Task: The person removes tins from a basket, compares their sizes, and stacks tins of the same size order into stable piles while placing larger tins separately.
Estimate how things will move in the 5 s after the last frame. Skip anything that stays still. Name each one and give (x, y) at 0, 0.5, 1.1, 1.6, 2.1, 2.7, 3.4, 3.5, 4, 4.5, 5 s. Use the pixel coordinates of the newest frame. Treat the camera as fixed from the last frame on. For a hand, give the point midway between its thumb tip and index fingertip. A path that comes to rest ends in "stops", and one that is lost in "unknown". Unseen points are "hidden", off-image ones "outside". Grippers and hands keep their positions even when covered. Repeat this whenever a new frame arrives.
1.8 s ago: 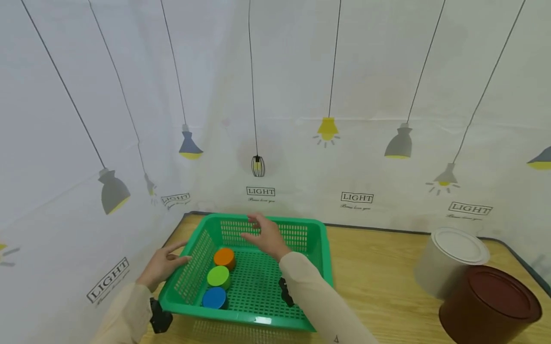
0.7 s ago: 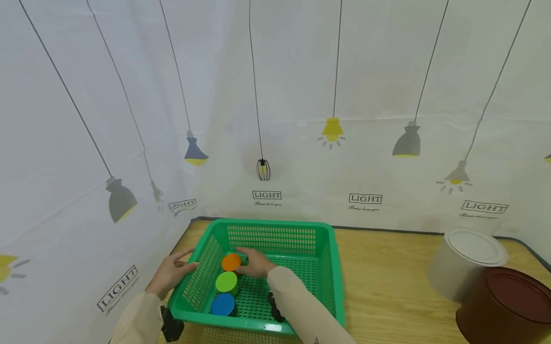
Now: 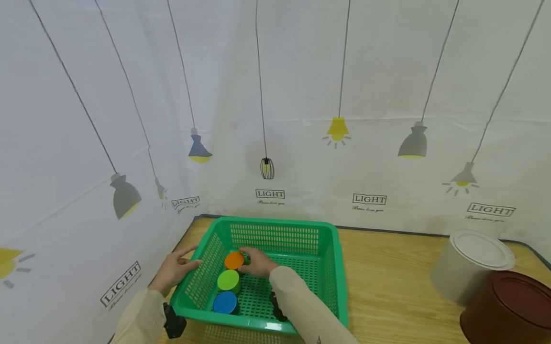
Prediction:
small orange tin: (234, 262) (236, 263) (238, 265) (239, 265) (244, 268) (250, 272) (255, 270) (257, 267) (263, 259) (281, 267) (320, 276)
right hand: (241, 255) (243, 254) (244, 256) (241, 258) (246, 261) (250, 266) (255, 266) (257, 263) (263, 255) (279, 261) (314, 267)

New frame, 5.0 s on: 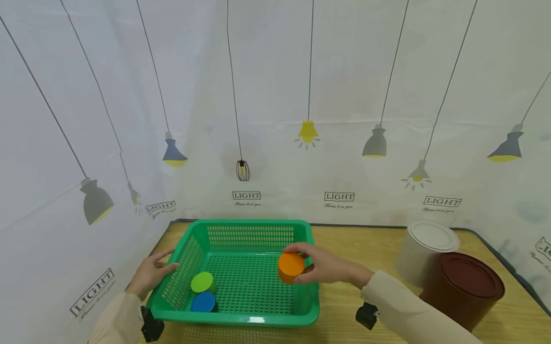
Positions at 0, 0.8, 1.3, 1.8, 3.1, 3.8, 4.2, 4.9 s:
small orange tin: (292, 268) (343, 264) (348, 278) (353, 288) stops
right hand: (288, 261) (337, 256) (343, 268) (346, 278) (335, 244) (256, 239) (231, 235) (213, 257)

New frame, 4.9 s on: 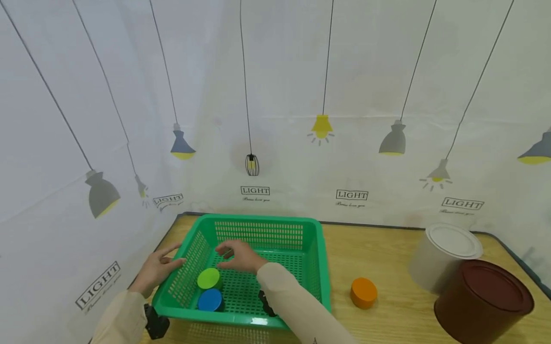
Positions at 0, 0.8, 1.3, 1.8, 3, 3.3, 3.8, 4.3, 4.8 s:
right hand: (220, 255) (217, 270) (217, 272) (216, 272) (216, 271) (216, 274) (218, 272) (223, 272) (219, 273)

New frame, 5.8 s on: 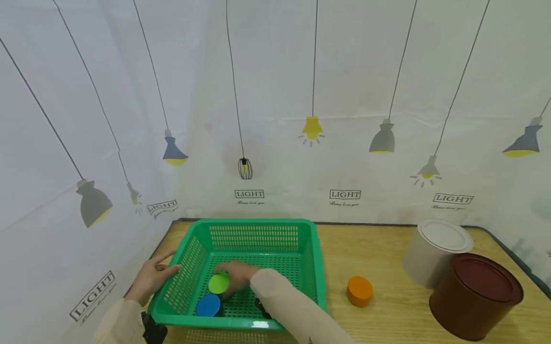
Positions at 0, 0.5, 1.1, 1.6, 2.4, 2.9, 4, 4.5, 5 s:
small lime green tin: (219, 284) (223, 284) (225, 280) (228, 272) (250, 277) (270, 274) (337, 267) (354, 279) (361, 283)
right hand: (222, 279) (225, 279) (228, 276) (229, 267) (248, 270) (267, 267) (330, 258) (346, 268) (353, 271)

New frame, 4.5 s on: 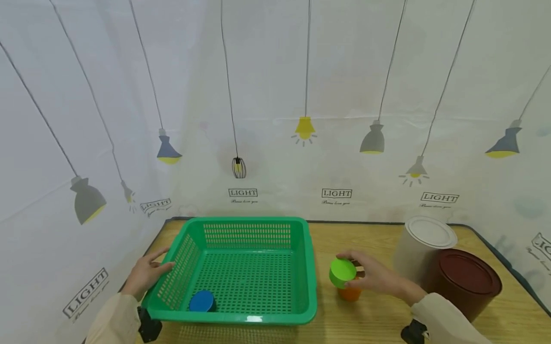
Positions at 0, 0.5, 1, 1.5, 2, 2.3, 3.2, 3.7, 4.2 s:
right hand: (337, 264) (343, 267) (345, 269) (345, 269) (345, 256) (325, 243) (226, 264) (214, 261) (211, 262)

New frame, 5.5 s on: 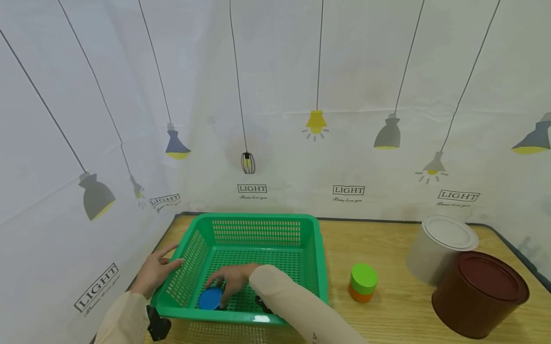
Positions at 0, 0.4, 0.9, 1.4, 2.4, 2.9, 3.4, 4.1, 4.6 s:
small blue-lidded tin: (211, 299) (213, 294) (214, 291) (215, 291) (216, 279) (228, 268) (255, 255) (301, 244) (324, 245)
right hand: (217, 292) (220, 286) (218, 281) (218, 285) (219, 274) (230, 262) (255, 250) (298, 239) (320, 239)

